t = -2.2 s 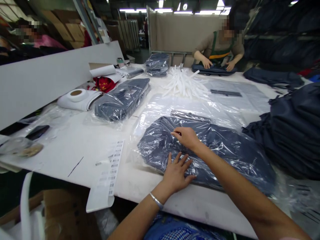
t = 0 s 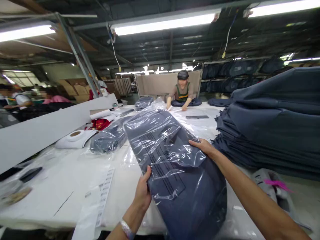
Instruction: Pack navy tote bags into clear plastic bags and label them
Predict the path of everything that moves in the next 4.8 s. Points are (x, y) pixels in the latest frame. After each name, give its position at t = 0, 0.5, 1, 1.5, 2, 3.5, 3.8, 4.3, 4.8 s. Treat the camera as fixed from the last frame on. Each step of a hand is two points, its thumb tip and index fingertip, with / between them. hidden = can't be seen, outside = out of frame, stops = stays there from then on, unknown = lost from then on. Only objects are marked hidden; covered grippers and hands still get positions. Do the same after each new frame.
white label sheet: (96, 203) (96, 203) (96, 203) (98, 208) (104, 204) (94, 203) stops
small white label sticker: hidden hidden hidden hidden hidden (145, 179) (168, 184) (184, 196) (180, 168)
left hand: (152, 167)/(156, 167) (186, 212)/(190, 220) (84, 207)/(85, 198) (91, 200)/(92, 192) (101, 198)/(100, 193) (138, 187)/(142, 180) (160, 195)/(168, 189) (182, 189)/(183, 179) (178, 165)/(176, 159)
right hand: (189, 142)/(189, 144) (179, 143)/(179, 141) (121, 203)/(119, 198) (100, 193)/(105, 186) (105, 194)/(114, 179) (153, 177)/(152, 175) (170, 180)/(170, 174) (185, 186)/(182, 174) (183, 168)/(183, 159)

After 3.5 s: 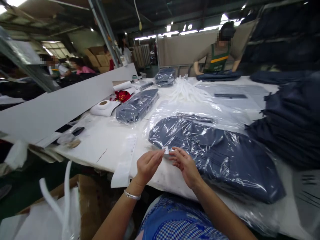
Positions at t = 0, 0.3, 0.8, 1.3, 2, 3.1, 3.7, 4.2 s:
small white label sticker: (166, 151) (190, 160) (207, 175) (205, 148) (199, 140) stops
left hand: (160, 157)/(164, 151) (181, 168)/(191, 165) (206, 168)/(208, 160) (203, 145)/(200, 138) (196, 138)/(199, 130) (195, 140)/(199, 132) (191, 137)/(192, 137) (163, 126)/(158, 119)
right hand: (175, 151)/(173, 148) (194, 157)/(192, 151) (210, 166)/(207, 154) (209, 148)/(209, 140) (203, 139)/(200, 132) (203, 141)/(199, 132) (213, 143)/(211, 137) (229, 191)/(218, 188)

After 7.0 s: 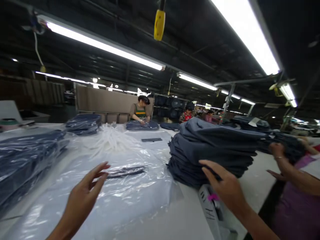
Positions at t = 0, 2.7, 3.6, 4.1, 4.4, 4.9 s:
navy tote bag: (220, 130) outside outside stops
black hang tag: hidden (85, 218) (85, 218) (78, 221) (104, 204) (103, 218)
right hand: (202, 170)/(199, 163) outside outside outside (115, 230)/(114, 207) (103, 239)/(102, 218)

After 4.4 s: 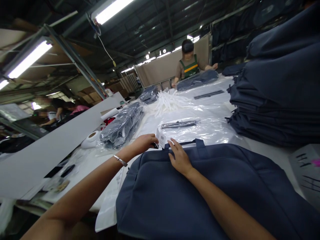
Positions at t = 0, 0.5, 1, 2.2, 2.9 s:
navy tote bag: (210, 193) (210, 193) (210, 193) (210, 193) (203, 196)
black hang tag: (161, 138) (161, 145) (164, 149) (165, 178) (165, 167)
left hand: (153, 146)/(158, 145) (163, 156)/(167, 150) (163, 153)/(162, 150) (160, 168)/(158, 158) (168, 181)/(171, 169)
right hand: (171, 153)/(167, 141) (165, 155)/(162, 145) (168, 150)/(163, 148) (164, 172)/(162, 174) (186, 145)/(185, 142)

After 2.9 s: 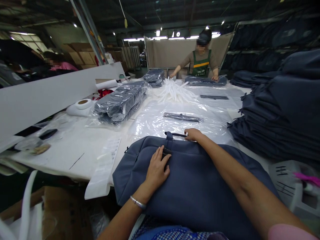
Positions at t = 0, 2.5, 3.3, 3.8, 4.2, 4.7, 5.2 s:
navy tote bag: (195, 183) (199, 185) (302, 165) (184, 102) (178, 164) (177, 169) (177, 170)
black hang tag: (166, 153) (162, 160) hidden hidden hidden hidden hidden
left hand: (166, 166)/(171, 156) (182, 184)/(186, 176) (199, 158)/(201, 146) (178, 128)/(197, 123) (188, 188)/(199, 187) (171, 201)/(173, 177) (174, 211)/(186, 186)
right hand: (186, 138)/(185, 135) (195, 216)/(189, 203) (212, 190)/(210, 165) (192, 134)/(192, 126) (166, 192)/(153, 175) (170, 203)/(166, 189) (183, 124)/(184, 119)

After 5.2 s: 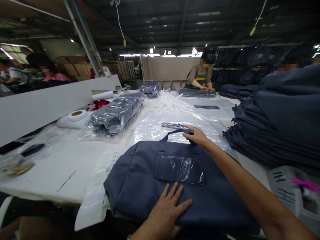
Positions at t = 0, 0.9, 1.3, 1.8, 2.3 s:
navy tote bag: (180, 183) (180, 200) (183, 184) stops
left hand: (181, 233)/(192, 200) (180, 197)/(189, 194) (179, 147)/(178, 144) (181, 138)/(179, 143) (180, 140)/(180, 138)
right hand: (184, 134)/(185, 129) (169, 160)/(169, 169) (163, 171)/(167, 178) (170, 161)/(169, 168) (191, 139)/(188, 137)

